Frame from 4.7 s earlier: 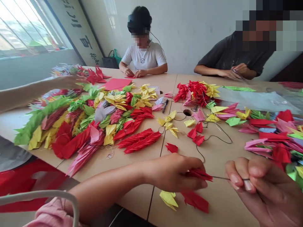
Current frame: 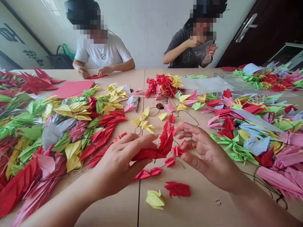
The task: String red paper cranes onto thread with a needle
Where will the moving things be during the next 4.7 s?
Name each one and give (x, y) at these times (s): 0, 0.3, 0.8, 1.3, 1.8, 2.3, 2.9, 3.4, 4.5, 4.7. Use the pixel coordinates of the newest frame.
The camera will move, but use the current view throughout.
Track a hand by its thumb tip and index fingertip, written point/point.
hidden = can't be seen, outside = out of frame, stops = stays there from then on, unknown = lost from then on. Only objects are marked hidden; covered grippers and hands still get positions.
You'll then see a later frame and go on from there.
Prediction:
long red paper crane garland: (159, 149) (163, 151) (152, 151) (153, 154) (154, 152) (152, 147) (159, 152) (156, 145) (155, 100) (162, 109)
left hand: (149, 155)/(157, 136) (152, 158)/(166, 138) (147, 152)/(152, 128) (155, 159)/(156, 140) (156, 152)/(154, 138) (153, 149)/(151, 138) (157, 152)/(156, 158) (152, 146)/(151, 152) (150, 102)/(150, 115) (164, 112)/(161, 122)
right hand: (181, 151)/(178, 126) (168, 151)/(158, 149) (181, 137)/(181, 141) (164, 154)/(164, 162) (155, 158)/(159, 157) (165, 147)/(163, 144) (165, 153)/(162, 145) (176, 137)/(177, 142) (176, 98)/(172, 93) (164, 111)/(161, 104)

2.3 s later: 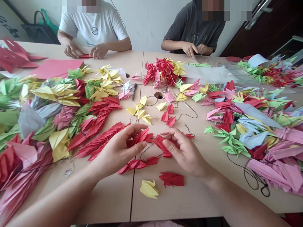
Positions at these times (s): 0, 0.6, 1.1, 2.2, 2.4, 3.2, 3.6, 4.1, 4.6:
long red paper crane garland: (148, 138) (156, 144) (153, 136) (156, 83) (164, 95) (162, 97) (161, 98) (167, 99) (167, 100)
left hand: (149, 141)/(147, 129) (154, 144)/(152, 151) (149, 137)/(146, 144) (148, 85)/(147, 102) (166, 99)/(160, 111) (164, 105)/(156, 96) (158, 101)/(153, 100) (164, 109)/(161, 98) (163, 101)/(161, 96)
right hand: (162, 140)/(159, 136) (163, 145)/(160, 137) (176, 129)/(176, 135) (184, 79)/(177, 75) (167, 95)/(163, 88) (217, 59)/(212, 71) (180, 90)/(174, 86) (195, 73)/(195, 89) (200, 68)/(195, 79)

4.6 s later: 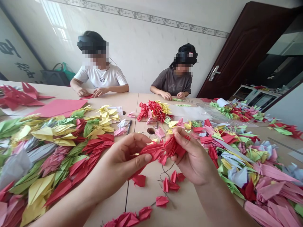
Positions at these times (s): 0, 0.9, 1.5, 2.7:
left hand: (154, 153)/(152, 146) (145, 146)/(147, 139) (147, 144)/(157, 145) (153, 162)/(152, 134)
right hand: (176, 131)/(175, 134) (181, 130)/(181, 130) (181, 130)/(184, 128) (180, 133)/(181, 131)

